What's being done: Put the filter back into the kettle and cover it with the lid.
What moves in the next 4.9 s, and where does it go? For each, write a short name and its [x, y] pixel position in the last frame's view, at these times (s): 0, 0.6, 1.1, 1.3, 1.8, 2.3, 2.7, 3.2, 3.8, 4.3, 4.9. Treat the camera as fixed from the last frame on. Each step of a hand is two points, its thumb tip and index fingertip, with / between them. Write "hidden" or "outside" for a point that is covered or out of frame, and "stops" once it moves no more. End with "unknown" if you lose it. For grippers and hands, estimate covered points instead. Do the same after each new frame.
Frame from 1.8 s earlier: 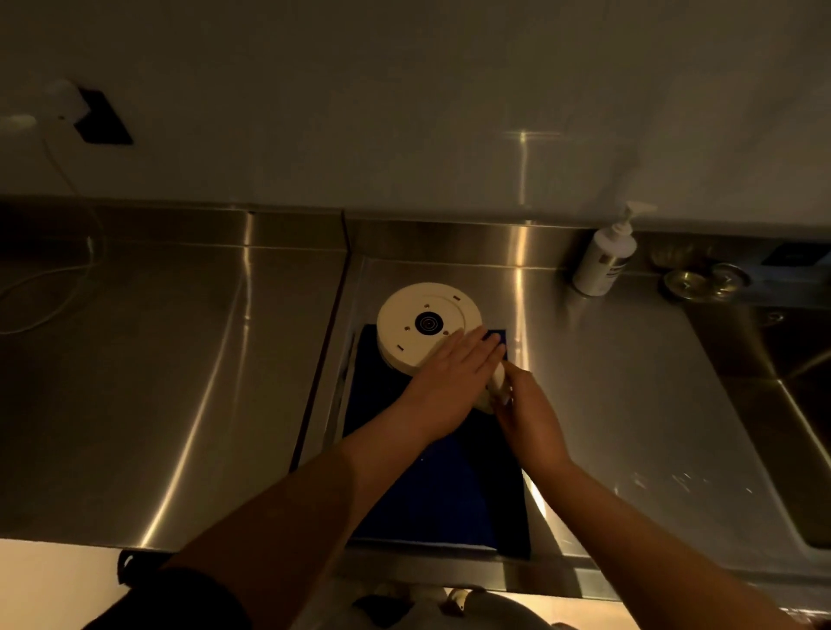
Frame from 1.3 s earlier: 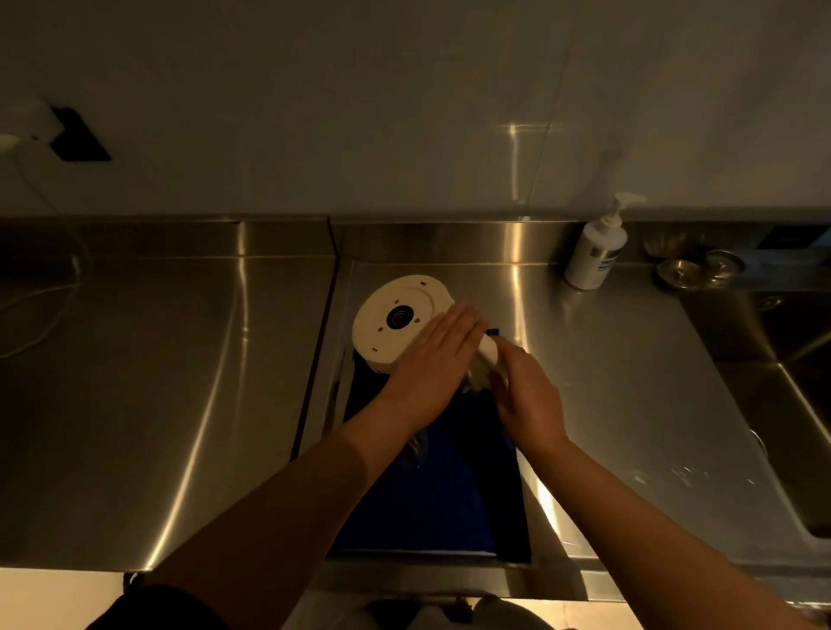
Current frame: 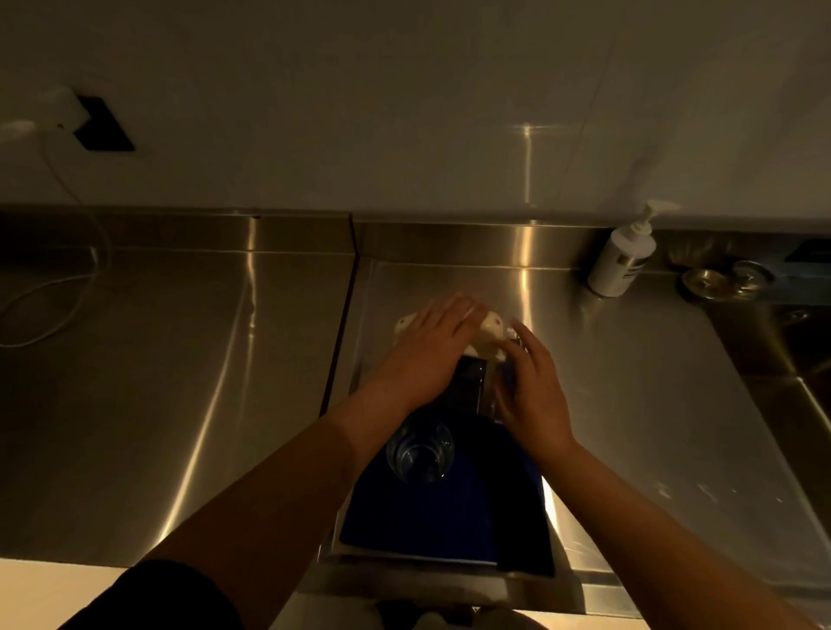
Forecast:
glass kettle with cream handle: [457, 357] [467, 350] [447, 344] [450, 346] [468, 334] [490, 350] [488, 352] [486, 350] [469, 346] [461, 349] [451, 342]
left hand: [449, 343]/[481, 295] [465, 329]/[495, 295] [413, 331]/[437, 271] [411, 335]/[443, 287] [412, 341]/[425, 309] [434, 366]/[447, 340] [441, 359]/[462, 306] [431, 366]/[447, 306] [415, 365]/[420, 308] [401, 371]/[414, 313] [405, 387]/[403, 338]
right hand: [490, 372]/[496, 332] [493, 390]/[495, 335] [459, 377]/[457, 319] [465, 384]/[456, 365] [485, 389]/[472, 367] [505, 410]/[491, 386] [494, 387]/[510, 334] [481, 392]/[505, 331] [388, 486]/[401, 402] [391, 480]/[397, 407] [402, 470]/[407, 398]

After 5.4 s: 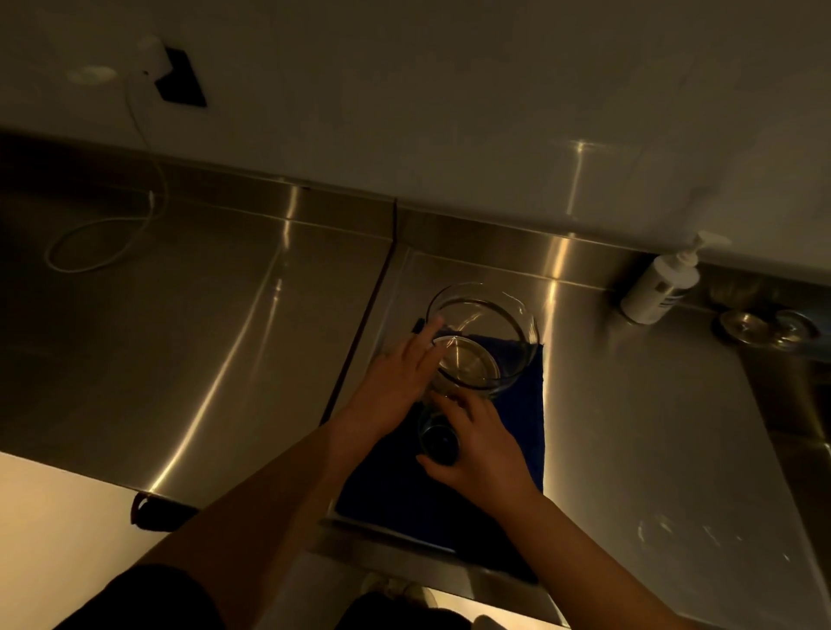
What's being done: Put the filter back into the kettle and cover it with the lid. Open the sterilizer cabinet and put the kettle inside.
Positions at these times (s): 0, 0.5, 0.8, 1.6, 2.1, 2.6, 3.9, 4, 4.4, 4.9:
glass kettle with cream handle: [478, 340] [479, 342] [459, 333] [90, 333] outside outside outside stops
clear drinking glass: [440, 434] [444, 440] [427, 435] [53, 453] outside outside outside outside stops
left hand: [412, 399]/[440, 346] [410, 402]/[443, 361] [407, 395]/[425, 351] outside outside outside outside outside outside outside
right hand: [416, 458]/[430, 389] [419, 466]/[430, 394] [403, 467]/[411, 394] outside outside outside outside outside outside outside

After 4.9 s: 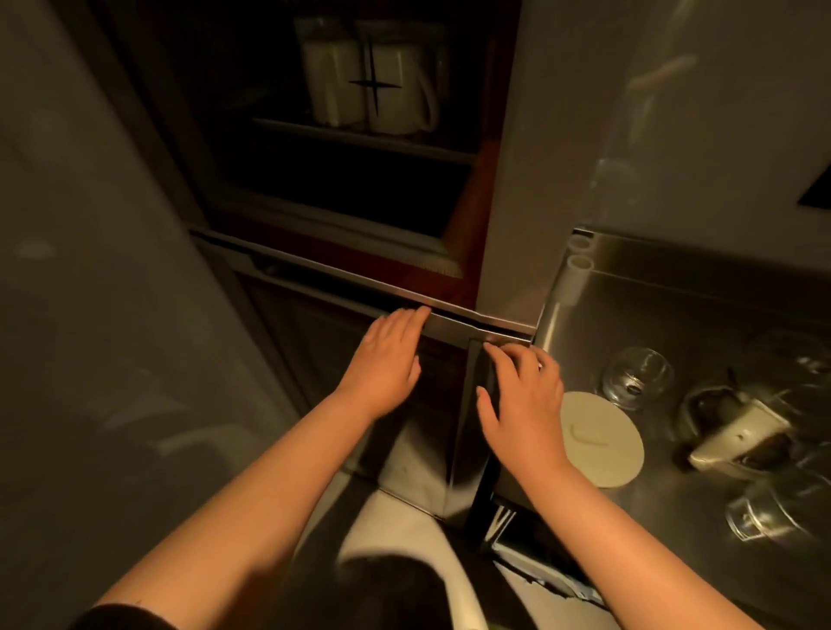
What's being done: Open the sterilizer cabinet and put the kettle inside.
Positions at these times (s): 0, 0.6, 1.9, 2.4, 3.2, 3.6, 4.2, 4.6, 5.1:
lower sterilizer cabinet door: [370, 390] [370, 390] [324, 419] [281, 515] [288, 592] outside [404, 616] [411, 571] [466, 491]
left hand: [415, 354]/[422, 300] [348, 342]/[358, 292] [287, 381]/[295, 327] [243, 446]/[259, 381] [331, 511]/[371, 459] [409, 579]/[462, 518] [498, 509]/[560, 507] [534, 462]/[597, 463] [616, 443]/[670, 419]
right hand: [482, 391]/[492, 347] [384, 362]/[382, 313] [339, 365]/[345, 336] [287, 430]/[295, 379] [289, 557]/[339, 491] outside/[401, 552] [433, 576]/[454, 495] [474, 469]/[492, 448] [606, 472]/[665, 431]

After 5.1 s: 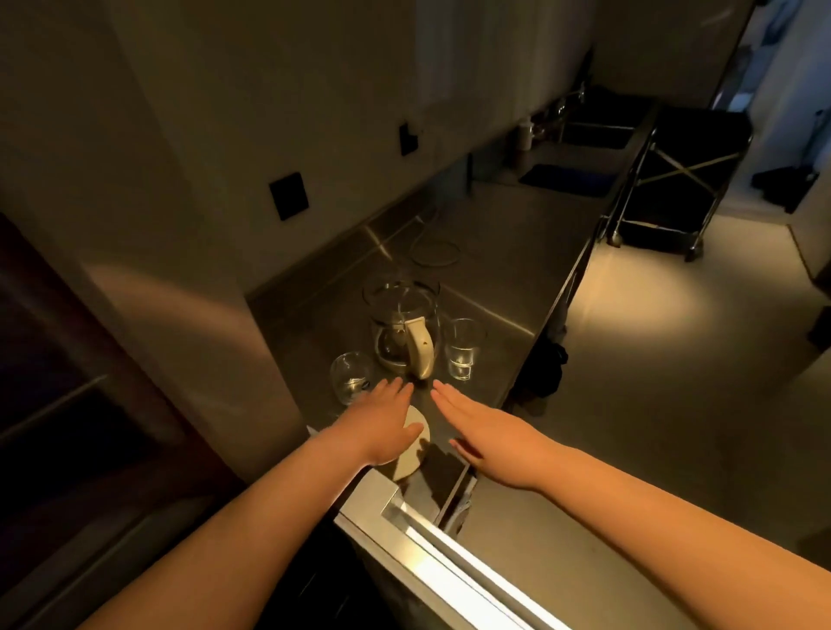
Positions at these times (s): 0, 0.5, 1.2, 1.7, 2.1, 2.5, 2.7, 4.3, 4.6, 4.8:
glass kettle with cream handle: [405, 327] [405, 327] [405, 327] [404, 321] [404, 320] [400, 315] [393, 312] [530, 242] [481, 316] [437, 383]
round cream kettle lid: [406, 442] [406, 442] [390, 435] [388, 437] [392, 434] [393, 425] [393, 424] [456, 408] [424, 532] outside
left hand: [423, 418]/[413, 374] [407, 429]/[408, 393] [389, 438]/[399, 409] [393, 421]/[398, 412] [399, 415]/[402, 409] [405, 433]/[403, 442] [406, 440]/[405, 441] [452, 436]/[477, 364] unknown
right hand: [445, 436]/[430, 381] [423, 378]/[416, 333] [410, 356]/[411, 324] [415, 358]/[412, 330] [415, 362]/[405, 335] [408, 337]/[402, 337] [403, 327]/[398, 328] [625, 257]/[605, 273] unknown

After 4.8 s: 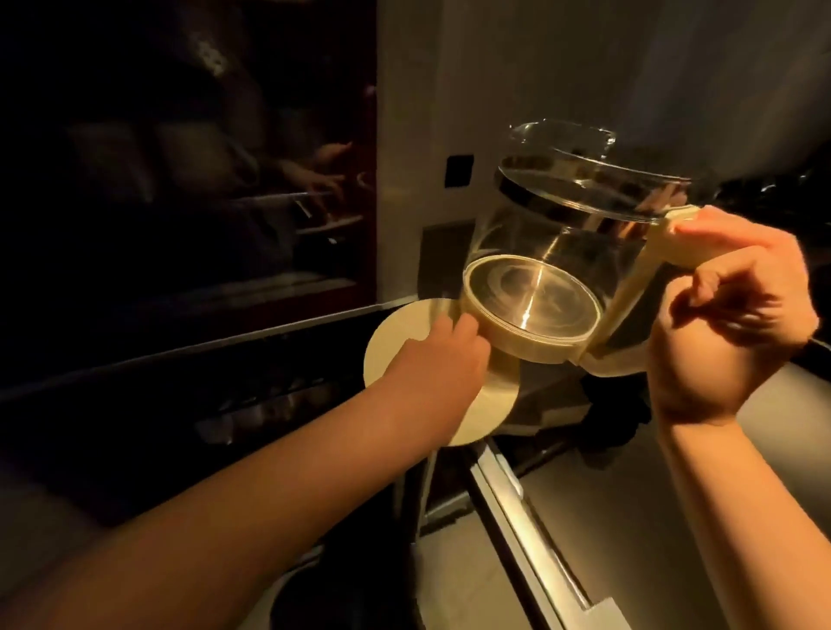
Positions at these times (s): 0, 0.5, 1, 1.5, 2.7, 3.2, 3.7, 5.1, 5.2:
glass kettle with cream handle: [507, 267] [335, 354] [263, 476] [282, 542] [310, 525] [288, 489] [296, 468] [306, 454] [306, 456]
round cream kettle lid: [415, 384] [233, 529] outside outside outside [201, 540] [237, 482] [260, 446] [260, 445]

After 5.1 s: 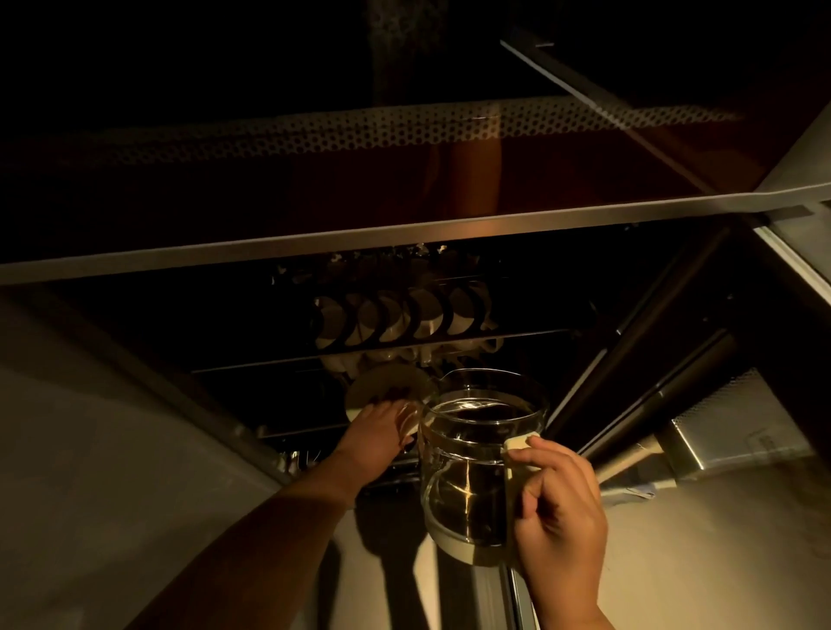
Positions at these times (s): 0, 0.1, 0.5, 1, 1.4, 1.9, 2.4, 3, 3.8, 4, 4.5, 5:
glass kettle with cream handle: [480, 465] [480, 467] [476, 469] [502, 515] [497, 572] [465, 533] [431, 504] [385, 480] [375, 622] outside outside [360, 586]
left hand: [409, 426]/[408, 396] [408, 424]/[412, 401] [413, 417]/[412, 417] [420, 470]/[454, 407] [490, 551]/[503, 460] [503, 580]/[543, 483] [507, 561]/[540, 475] [460, 494]/[480, 407] [422, 552]/[482, 450] [422, 588]/[501, 481] [443, 587]/[429, 473] [455, 605]/[424, 478]
right hand: [524, 483]/[517, 499] [524, 484]/[516, 501] [517, 487]/[509, 504] [546, 543]/[543, 569] outside [538, 619]/outside [518, 610]/outside [491, 582]/[512, 525] [515, 620]/[522, 497] outside/[499, 523] [489, 526]/[507, 400] [412, 497]/[408, 439]

